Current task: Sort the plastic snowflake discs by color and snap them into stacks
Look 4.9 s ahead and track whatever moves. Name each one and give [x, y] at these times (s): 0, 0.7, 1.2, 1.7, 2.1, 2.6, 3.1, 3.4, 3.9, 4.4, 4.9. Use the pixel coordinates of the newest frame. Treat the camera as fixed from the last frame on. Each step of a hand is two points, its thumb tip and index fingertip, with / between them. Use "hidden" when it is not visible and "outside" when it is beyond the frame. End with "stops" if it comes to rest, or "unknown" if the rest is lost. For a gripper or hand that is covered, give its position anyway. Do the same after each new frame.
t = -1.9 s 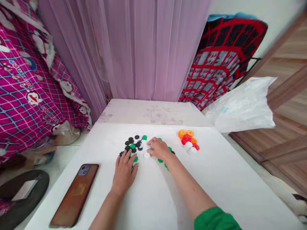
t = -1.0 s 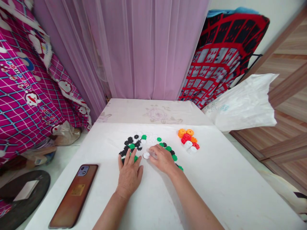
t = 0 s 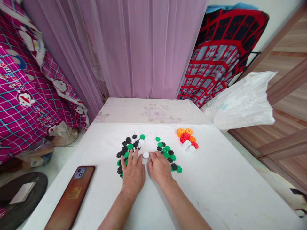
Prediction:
white snowflake disc: hidden [153, 146] [147, 154] [146, 155] [146, 155] [146, 155] [146, 155] [146, 155] hidden hidden hidden
white snowflake disc: hidden hidden hidden hidden hidden hidden [152, 145] [152, 146] [146, 153] stops
left hand: [142, 164]/[144, 156] [129, 159]/[129, 151] [129, 159]/[129, 151] [128, 159]/[129, 151] [128, 159]/[129, 151] [129, 159]/[129, 151] [129, 159]/[129, 151] [129, 159]/[129, 151] [129, 159]/[129, 151] [128, 158]/[129, 150] [141, 140]/[139, 132]
right hand: [152, 160]/[149, 158] [153, 147]/[154, 144] [148, 157]/[148, 153] [153, 148]/[152, 147] [149, 145]/[147, 142] [154, 147]/[152, 146] [151, 146]/[153, 144] [152, 148]/[153, 146] [147, 156]/[147, 153] [153, 152]/[151, 152] [161, 150]/[157, 151]

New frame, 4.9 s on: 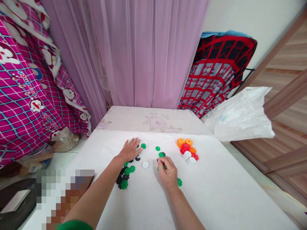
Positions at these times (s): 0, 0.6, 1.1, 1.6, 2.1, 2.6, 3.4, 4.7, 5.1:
white snowflake disc: hidden hidden hidden [149, 159] [149, 159] [152, 160] [146, 164] stops
green snowflake disc: [143, 146] [154, 150] [154, 150] hidden hidden hidden hidden hidden hidden
black snowflake disc: [137, 146] [146, 152] hidden hidden hidden hidden hidden hidden hidden
left hand: [141, 148]/[140, 140] [136, 155]/[139, 148] [125, 158]/[127, 151] [119, 155]/[121, 150] [120, 156]/[122, 150] [121, 156]/[122, 150] [121, 156]/[123, 150] [129, 162]/[130, 156] [132, 165]/[135, 158]
right hand: [161, 161]/[157, 161] [159, 158]/[154, 154] [153, 159]/[151, 158] [150, 162]/[149, 158] [152, 165]/[148, 158] [152, 163]/[152, 160] [146, 167]/[146, 161] [144, 154]/[140, 151] [149, 153]/[145, 152]

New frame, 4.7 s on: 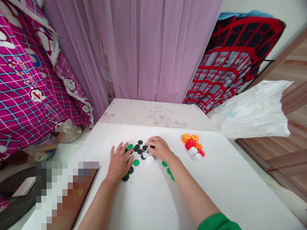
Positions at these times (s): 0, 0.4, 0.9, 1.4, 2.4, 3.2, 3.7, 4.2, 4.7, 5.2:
white snowflake disc: hidden hidden hidden [153, 146] [151, 158] [150, 159] [150, 159] hidden hidden hidden
white snowflake disc: hidden hidden hidden hidden hidden [148, 151] [153, 150] [149, 158] stops
left hand: [133, 156]/[134, 150] [135, 159]/[138, 151] [138, 162]/[143, 157] [139, 161]/[142, 152] [128, 149]/[129, 145] stops
right hand: [148, 148]/[144, 146] [153, 148]/[149, 147] [155, 148]/[152, 146] [156, 148]/[153, 144] [153, 161]/[151, 157] [151, 154]/[145, 151] [156, 153]/[154, 149] [153, 161]/[151, 156] [149, 169]/[145, 167] [156, 158]/[153, 160]

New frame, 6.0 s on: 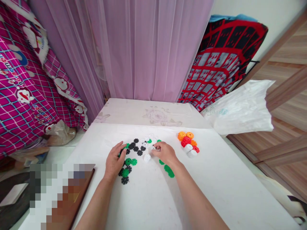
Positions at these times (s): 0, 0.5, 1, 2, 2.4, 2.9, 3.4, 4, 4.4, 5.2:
white snowflake disc: [152, 148] [148, 156] [147, 157] hidden hidden hidden hidden hidden hidden hidden
white snowflake disc: hidden hidden [149, 145] [149, 154] [147, 157] [147, 158] [147, 158] [147, 158] [147, 158] hidden
white snowflake disc: hidden hidden hidden hidden hidden hidden hidden [153, 141] [157, 140] [148, 156]
right hand: [153, 152]/[153, 148] [148, 159]/[148, 155] [154, 147]/[149, 145] [151, 158]/[148, 153] [151, 157]/[149, 152] [156, 152]/[153, 146] [159, 143]/[158, 142] [153, 143]/[154, 141] [155, 142]/[155, 140] [152, 155]/[151, 150]

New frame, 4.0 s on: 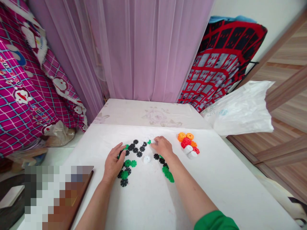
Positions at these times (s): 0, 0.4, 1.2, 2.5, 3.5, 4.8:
white snowflake disc: [153, 142] [157, 141] [147, 158] [149, 156] [147, 158] [148, 158]
right hand: [153, 144]/[154, 142] [155, 143]/[155, 141] [152, 157]/[150, 152] [152, 160]/[152, 157] [154, 163]/[147, 153] [156, 145]/[157, 143]

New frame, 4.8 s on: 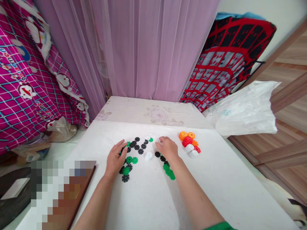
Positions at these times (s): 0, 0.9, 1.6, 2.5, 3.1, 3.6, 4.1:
white snowflake disc: [157, 141] [151, 152] [148, 156] stops
white snowflake disc: hidden hidden [158, 141] [169, 150] [195, 151] stops
right hand: [157, 143]/[158, 141] [153, 156]/[153, 153] [159, 142]/[158, 140] [168, 151]/[168, 149] [196, 152]/[197, 151] [196, 153]/[195, 151] [157, 139]/[154, 132]

